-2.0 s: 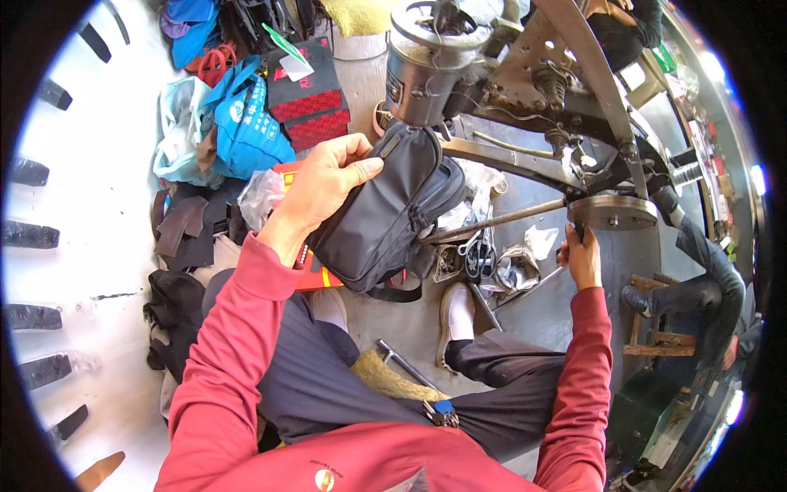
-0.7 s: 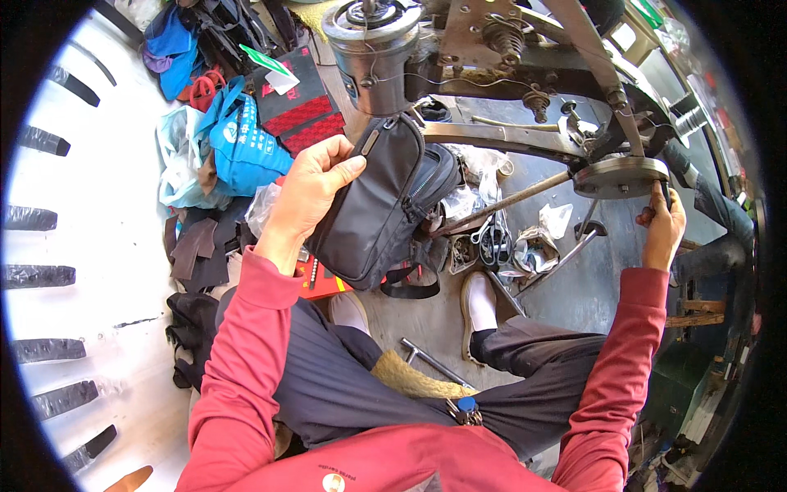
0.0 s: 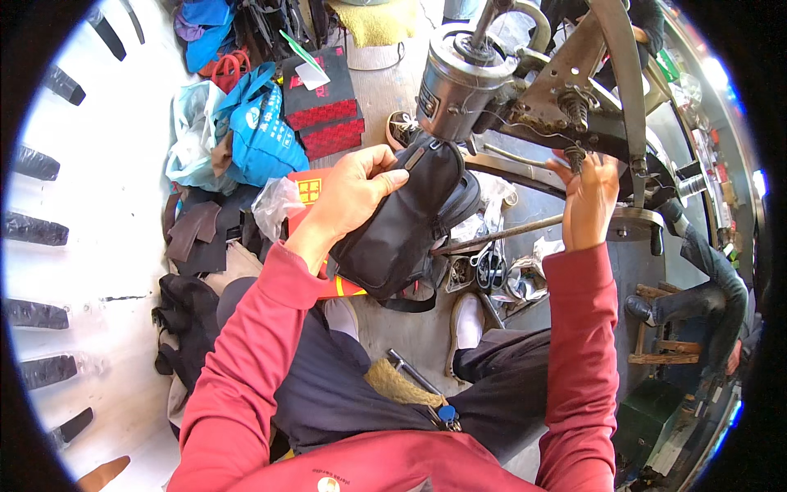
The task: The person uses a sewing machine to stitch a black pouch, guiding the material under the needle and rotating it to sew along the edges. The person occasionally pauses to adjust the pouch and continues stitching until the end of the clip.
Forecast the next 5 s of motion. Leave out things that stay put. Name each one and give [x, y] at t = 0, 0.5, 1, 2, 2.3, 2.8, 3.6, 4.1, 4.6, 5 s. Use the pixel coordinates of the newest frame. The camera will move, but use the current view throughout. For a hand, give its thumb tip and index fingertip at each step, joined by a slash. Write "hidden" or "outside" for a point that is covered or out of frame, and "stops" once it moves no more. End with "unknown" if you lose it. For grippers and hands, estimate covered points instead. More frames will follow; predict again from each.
black pouch: [403, 221] [402, 218] [388, 225] [381, 229] [382, 228] [382, 230] [389, 230] [383, 232] stops
left hand: [405, 176]/[398, 180] [396, 191]/[394, 186] [377, 197]/[380, 192] [385, 200]/[378, 201] [382, 198]/[381, 196] [386, 196]/[384, 193] [377, 206]/[372, 202] [377, 203]/[367, 208] [370, 205]/[361, 206] [368, 201]/[364, 198]
right hand: [581, 151]/[587, 145] [508, 138]/[515, 135] [509, 141]/[513, 145] [442, 179]/[429, 157] [443, 170]/[428, 158] [439, 171]/[427, 166] [477, 286]/[493, 276] [482, 282]/[498, 274] [495, 236]/[487, 232] [526, 201]/[517, 181]

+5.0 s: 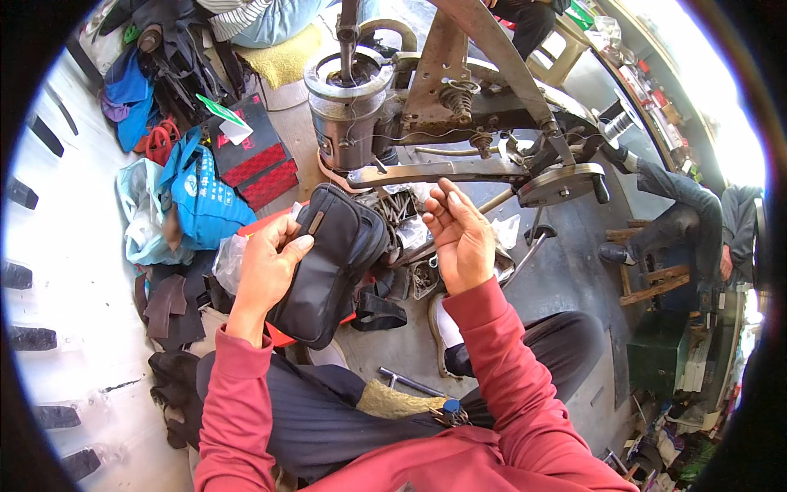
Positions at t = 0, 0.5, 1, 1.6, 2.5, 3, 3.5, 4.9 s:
small metal swivel bobbin cover plate: [365, 176] [365, 176] [375, 178] [380, 174] [396, 176] hidden hidden [386, 183]
right hand: [457, 195]/[444, 179] [465, 179]/[451, 166] [391, 189]/[414, 156] [391, 184]/[396, 161] [383, 184]/[393, 177] [380, 200]/[383, 190] [384, 200]/[389, 192] [391, 208]/[393, 156]

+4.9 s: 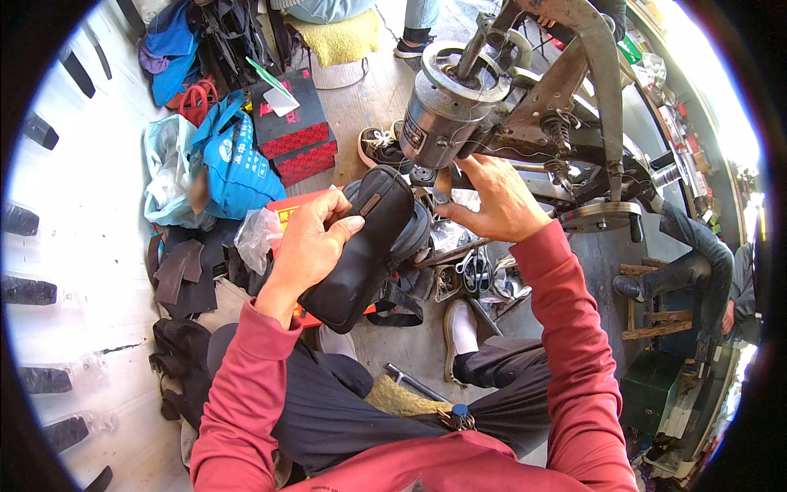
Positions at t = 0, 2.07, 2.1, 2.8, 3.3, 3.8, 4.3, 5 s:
right hand: [444, 210]/[453, 159] [429, 197]/[452, 167] [429, 197]/[452, 168] [428, 213]/[456, 174] [419, 190]/[438, 166] [424, 190]/[441, 162] [431, 190]/[443, 165] [453, 206]/[447, 169]

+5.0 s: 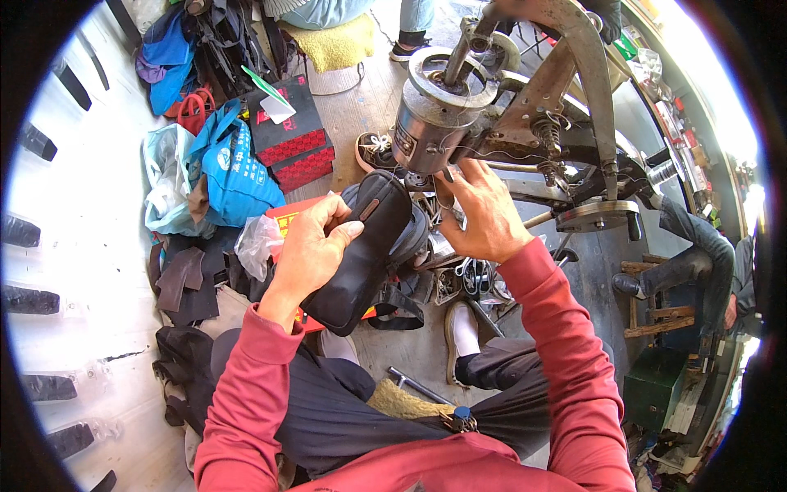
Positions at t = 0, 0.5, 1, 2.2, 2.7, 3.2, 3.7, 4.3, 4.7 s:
black pouch: [365, 250] [366, 250] [367, 249] [372, 238] [398, 232] [385, 223] [372, 223] [358, 223] [358, 223]
small metal swivel bobbin cover plate: [444, 192] [440, 192] [427, 184] [427, 182] [427, 182] [427, 182] [431, 186] stops
left hand: [357, 226]/[346, 226] [358, 226]/[347, 224] [357, 226]/[348, 224] [353, 213]/[345, 205] [383, 210]/[378, 206] [414, 204]/[412, 207] [430, 203]/[432, 214] [434, 200]/[439, 211] [433, 201]/[438, 212]
right hand: [449, 210]/[442, 173] [448, 199]/[445, 169] [445, 206]/[458, 168] [473, 188]/[475, 156] [472, 189]/[477, 157] [468, 163]/[468, 159] [469, 162]/[466, 154] [477, 160]/[461, 148] [475, 171]/[461, 157]

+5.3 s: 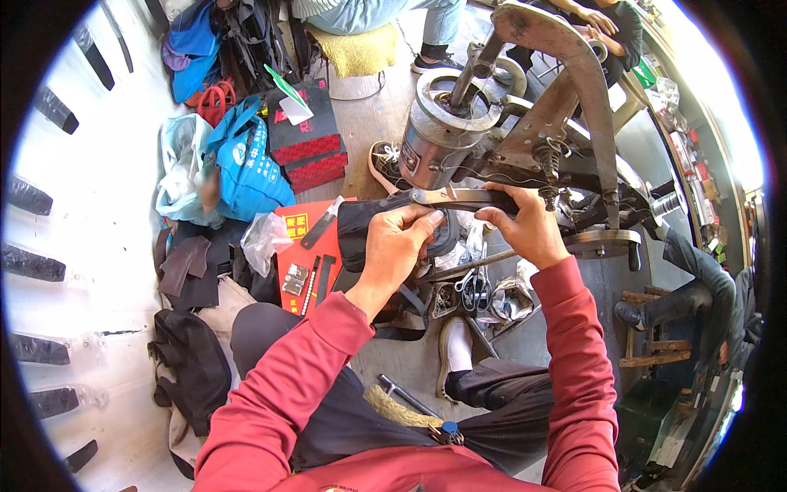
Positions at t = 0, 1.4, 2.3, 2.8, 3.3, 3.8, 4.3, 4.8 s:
black pouch: [364, 231] [380, 249] [383, 267] [385, 269] [380, 264] [382, 269] [385, 266] [392, 260]
left hand: [437, 216]/[442, 221] [370, 213]/[374, 199] [387, 190]/[389, 197] [396, 196]/[406, 197] [388, 198]/[400, 197] [388, 200]/[397, 200] [396, 198]/[406, 194] [406, 183]/[414, 182]
right hand: [479, 213]/[491, 186] [407, 220]/[400, 216] [437, 224]/[430, 215] [438, 219]/[438, 210] [525, 235]/[517, 224] [603, 199]/[572, 157] [665, 234]/[652, 272] [666, 252]/[655, 288]

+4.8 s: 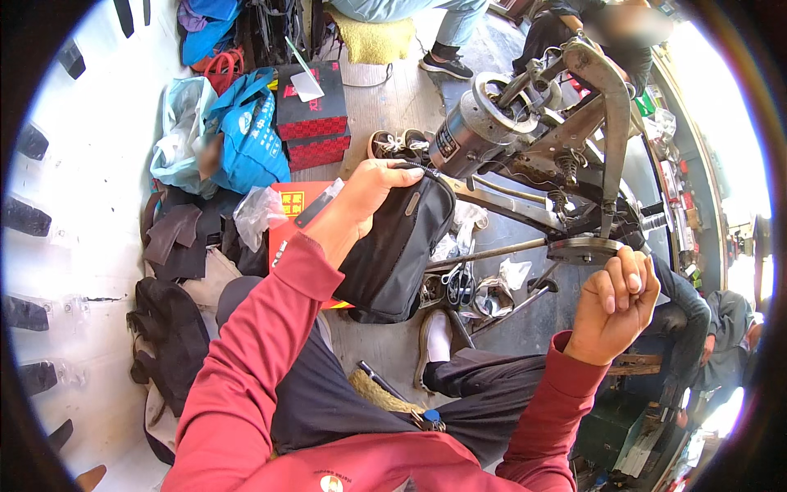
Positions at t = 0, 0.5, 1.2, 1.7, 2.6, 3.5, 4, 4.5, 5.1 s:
black pouch: [396, 244] [394, 243] [394, 240] [395, 236] [392, 239] [392, 238] [392, 237] [386, 237] [377, 249]
left hand: [419, 171]/[425, 171] [422, 166]/[428, 165] [425, 168]/[430, 168] [423, 169]/[425, 173] [418, 172]/[422, 174] [411, 170]/[414, 173] [413, 171]/[416, 172] [409, 172]/[414, 167] [406, 208]/[412, 202]
right hand: [652, 261]/[641, 290] [654, 265]/[646, 276] [510, 177]/[513, 176] [511, 192]/[516, 192] [586, 259]/[580, 261] [593, 267]/[597, 271] [516, 256]/[516, 241] [428, 223]/[420, 218] [421, 213]/[414, 210]

